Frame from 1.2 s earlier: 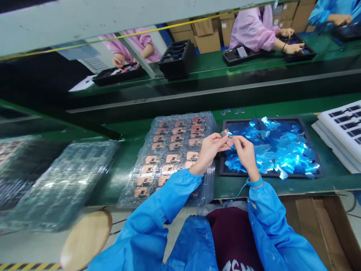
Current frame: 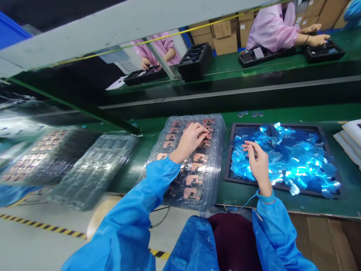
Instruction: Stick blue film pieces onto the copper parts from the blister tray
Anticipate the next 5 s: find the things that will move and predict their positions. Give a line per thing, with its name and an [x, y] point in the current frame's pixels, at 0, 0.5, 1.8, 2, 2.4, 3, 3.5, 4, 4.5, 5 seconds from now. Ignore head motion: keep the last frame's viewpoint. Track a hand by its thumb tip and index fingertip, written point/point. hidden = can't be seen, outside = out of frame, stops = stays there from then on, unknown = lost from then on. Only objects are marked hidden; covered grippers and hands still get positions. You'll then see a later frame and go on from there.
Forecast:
copper part: [243, 114] hidden [239, 153] [239, 154] [239, 155] [230, 142] [233, 144] [201, 140] [204, 137] hidden
copper part: [257, 114] [257, 114] [257, 114] [257, 114] [257, 114] [257, 114] [257, 114] [257, 114] [257, 114] [278, 108]
left hand: [204, 134]/[206, 136] [261, 117]/[263, 114] [241, 160]/[240, 156] [242, 160]/[243, 154] [239, 155]/[241, 155] [231, 143]/[231, 139] [237, 145]/[232, 144] [201, 139]/[204, 134] [205, 135]/[209, 136] [271, 116]/[272, 114]
right hand: [248, 146]/[244, 143] [251, 148]/[245, 144] [247, 149]/[241, 146] [246, 150]/[244, 146] [243, 153]/[239, 151] [253, 157]/[250, 156] [236, 147]/[235, 144] [246, 147]/[240, 145] [249, 148]/[242, 147] [245, 152]/[238, 148]

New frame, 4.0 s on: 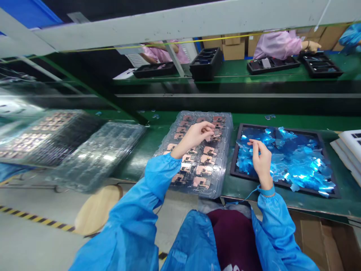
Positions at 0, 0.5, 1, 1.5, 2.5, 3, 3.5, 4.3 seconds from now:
copper part: [270, 117] [270, 117] [283, 114] [280, 123] [254, 146] [252, 134] [251, 136] [212, 146]
left hand: [215, 133]/[217, 129] [217, 131]/[220, 132] [276, 121]/[276, 119] [267, 133]/[264, 130] [249, 148]/[250, 144] [242, 135]/[242, 133] [244, 135]/[239, 134] [212, 148]/[213, 151]
right hand: [255, 144]/[249, 142] [257, 145]/[250, 144] [253, 149]/[246, 145] [268, 141]/[274, 135] [253, 145]/[250, 142] [253, 147]/[250, 146] [245, 141]/[247, 136] [247, 144]/[243, 141]

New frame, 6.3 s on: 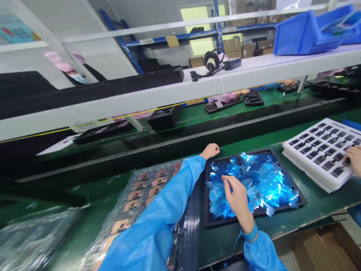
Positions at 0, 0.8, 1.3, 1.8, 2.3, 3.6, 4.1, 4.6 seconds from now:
copper part: [219, 149] [204, 191] [200, 188] [186, 185] [183, 198] [165, 216] [160, 225] hidden
copper part: hidden [190, 168] [190, 168] [190, 168] [190, 168] [190, 168] [190, 168] [220, 150]
left hand: [224, 149]/[222, 150] [206, 194]/[210, 190] [204, 189]/[207, 182] [189, 180]/[188, 179] [189, 190]/[191, 186] [174, 211]/[176, 207] [173, 217]/[174, 216] [220, 153]/[221, 151]
right hand: [227, 180]/[221, 177] [213, 186]/[211, 186] [211, 190]/[206, 191] [223, 178]/[220, 173] [204, 187]/[203, 191] [208, 187]/[206, 190] [210, 186]/[207, 189] [223, 179]/[219, 181]

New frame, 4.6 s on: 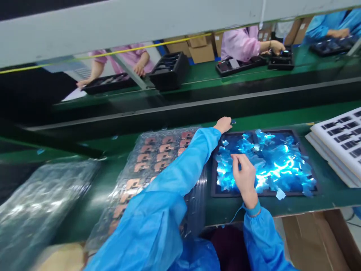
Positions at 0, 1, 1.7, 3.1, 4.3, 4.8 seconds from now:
copper part: [233, 123] [217, 173] [222, 166] [142, 234] hidden hidden
copper part: hidden hidden hidden hidden [186, 111] [213, 164]
left hand: [232, 126]/[232, 124] [219, 170]/[221, 166] [223, 165]/[222, 159] [174, 199]/[179, 192] [192, 111]/[189, 112] [215, 170]/[215, 167]
right hand: [235, 158]/[229, 158] [224, 164]/[224, 162] [227, 163]/[222, 162] [223, 161]/[219, 157] [224, 159]/[218, 158] [216, 163]/[215, 162]

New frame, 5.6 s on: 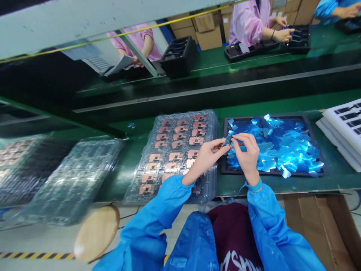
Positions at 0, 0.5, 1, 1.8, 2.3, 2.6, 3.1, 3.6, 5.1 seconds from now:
copper part: [228, 141] [221, 139] [215, 137] [189, 183] hidden hidden hidden hidden hidden
copper part: hidden hidden hidden hidden hidden [229, 112] [233, 135] [229, 147] [214, 141]
left hand: [231, 147]/[232, 143] [220, 139]/[223, 137] [216, 134]/[214, 136] [189, 183]/[189, 186] [225, 113]/[229, 112] [231, 117]/[231, 111] [235, 141]/[228, 144] [228, 152]/[225, 150] [213, 141]/[214, 137]
right hand: [234, 140]/[231, 140] [229, 148]/[225, 151] [240, 135]/[241, 126] [230, 144]/[223, 143] [236, 143]/[229, 142] [237, 144]/[230, 143] [235, 137]/[236, 133] [235, 140]/[232, 140] [226, 154]/[220, 154]

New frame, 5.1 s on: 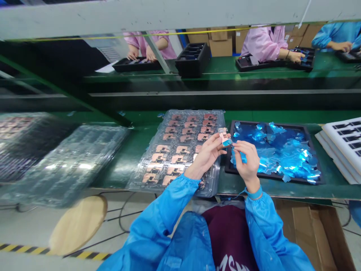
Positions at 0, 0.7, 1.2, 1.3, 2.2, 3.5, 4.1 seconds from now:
copper part: [225, 138] [225, 141] [222, 146] [209, 142] [183, 153] hidden hidden
copper part: hidden hidden hidden [226, 114] [226, 114] [243, 143] [230, 157]
left hand: [225, 138]/[225, 135] [227, 139]/[221, 141] [224, 140]/[219, 143] [211, 138]/[208, 140] [182, 152]/[188, 151] [237, 151]/[238, 150] [229, 153]/[229, 156]
right hand: [236, 151]/[231, 150] [226, 145]/[227, 139] [228, 146]/[223, 145] [231, 146]/[225, 141] [236, 146]/[231, 145] [239, 146]/[237, 145] [232, 152]/[227, 149]

